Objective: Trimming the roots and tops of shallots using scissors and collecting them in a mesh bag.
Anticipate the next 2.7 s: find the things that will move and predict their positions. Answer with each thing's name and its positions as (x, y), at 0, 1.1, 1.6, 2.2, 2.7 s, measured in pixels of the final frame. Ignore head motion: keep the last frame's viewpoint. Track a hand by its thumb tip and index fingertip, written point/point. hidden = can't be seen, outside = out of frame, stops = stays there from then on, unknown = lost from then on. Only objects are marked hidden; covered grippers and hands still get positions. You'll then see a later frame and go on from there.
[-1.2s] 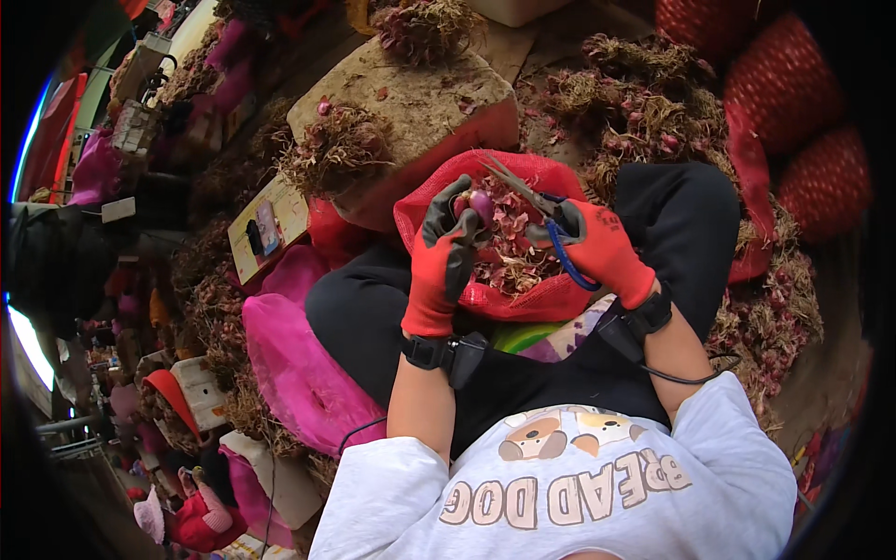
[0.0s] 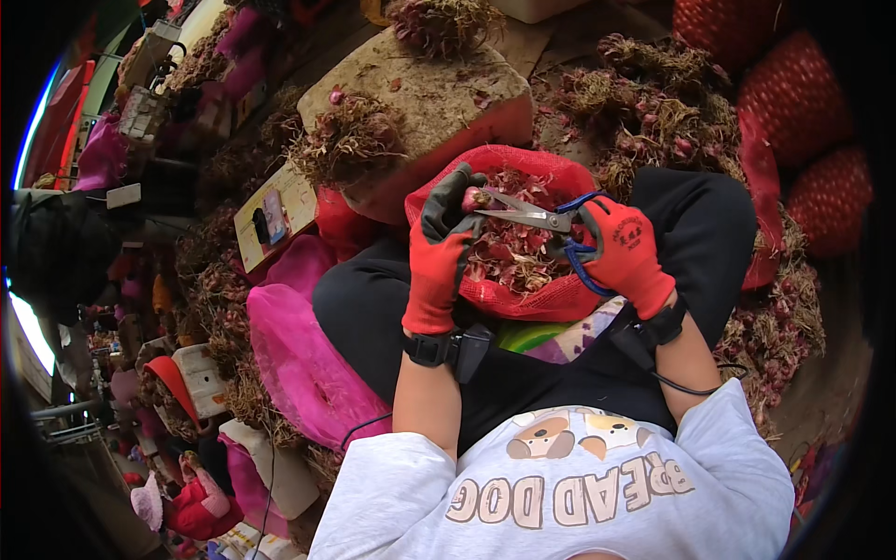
left hand: (479, 225)/(462, 168) (491, 228)/(485, 183) (485, 215)/(461, 175) (485, 215)/(466, 175) (485, 218)/(471, 177)

